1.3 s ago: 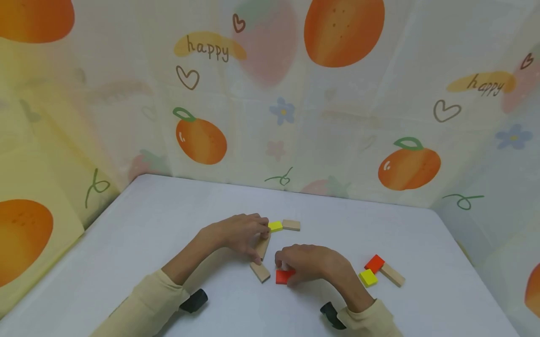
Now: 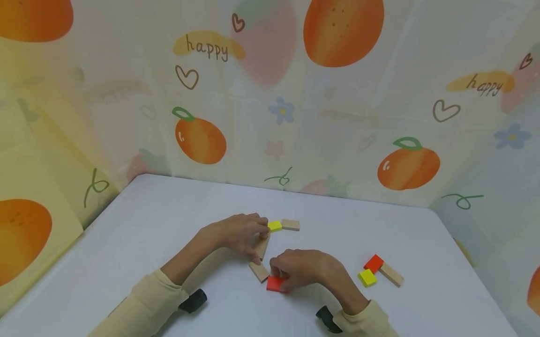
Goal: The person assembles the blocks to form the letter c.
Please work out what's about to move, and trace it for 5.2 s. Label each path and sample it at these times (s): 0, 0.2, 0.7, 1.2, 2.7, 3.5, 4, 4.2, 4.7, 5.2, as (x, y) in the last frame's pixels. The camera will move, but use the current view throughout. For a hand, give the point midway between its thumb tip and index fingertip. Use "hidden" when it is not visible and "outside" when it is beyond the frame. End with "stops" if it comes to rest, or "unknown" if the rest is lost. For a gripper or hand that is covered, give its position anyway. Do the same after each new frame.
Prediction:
red rectangular block: (374, 263) (374, 263) (374, 263) (374, 263) (372, 263) (369, 252) (366, 248) (360, 243) (334, 225) (321, 225)
right hand: (273, 285) (273, 284) (275, 284) (275, 283) (366, 257) (366, 254) (363, 251) (358, 245) (330, 229) (317, 229)

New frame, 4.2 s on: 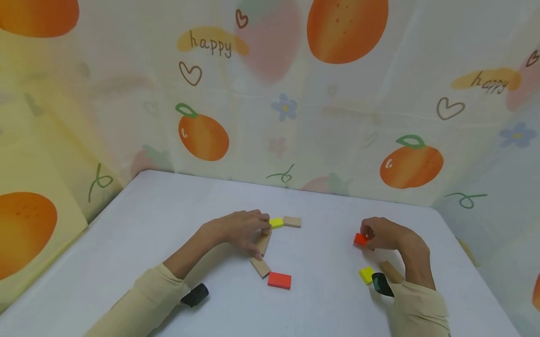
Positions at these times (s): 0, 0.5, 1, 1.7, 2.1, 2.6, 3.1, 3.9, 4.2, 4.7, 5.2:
red rectangular block: (361, 241) (336, 222) (323, 222) (308, 223) stops
right hand: (359, 243) (332, 227) (319, 226) (305, 225) (304, 226) (304, 226) (304, 227) (307, 226) (315, 225) (340, 226) (377, 248)

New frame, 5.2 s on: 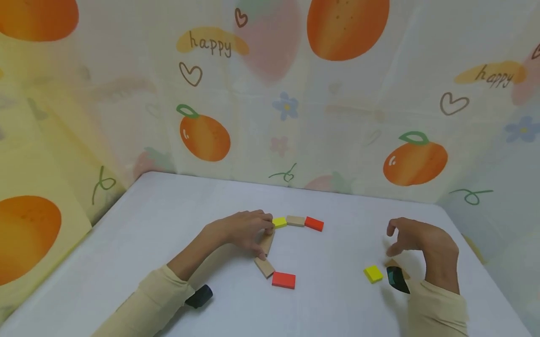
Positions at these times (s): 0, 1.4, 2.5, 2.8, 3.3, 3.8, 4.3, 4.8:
plain wooden block: (397, 269) (390, 256) (348, 247) (335, 258) (311, 279) (307, 281) stops
right hand: (382, 246) (387, 256) (347, 249) (334, 259) (308, 277) (305, 279) (303, 280) unknown

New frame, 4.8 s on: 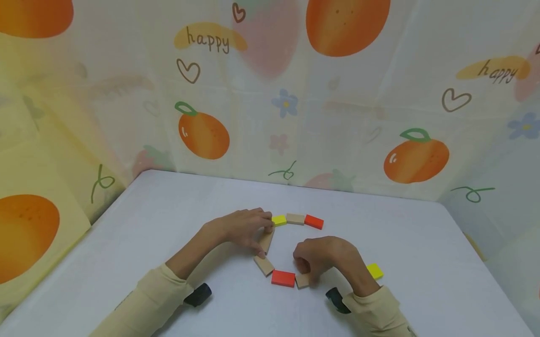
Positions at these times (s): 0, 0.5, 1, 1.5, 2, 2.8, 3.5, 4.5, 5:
small yellow block: (375, 271) (375, 271) (375, 271) (375, 271) (375, 271) (374, 272) (369, 260) (332, 263) (321, 270)

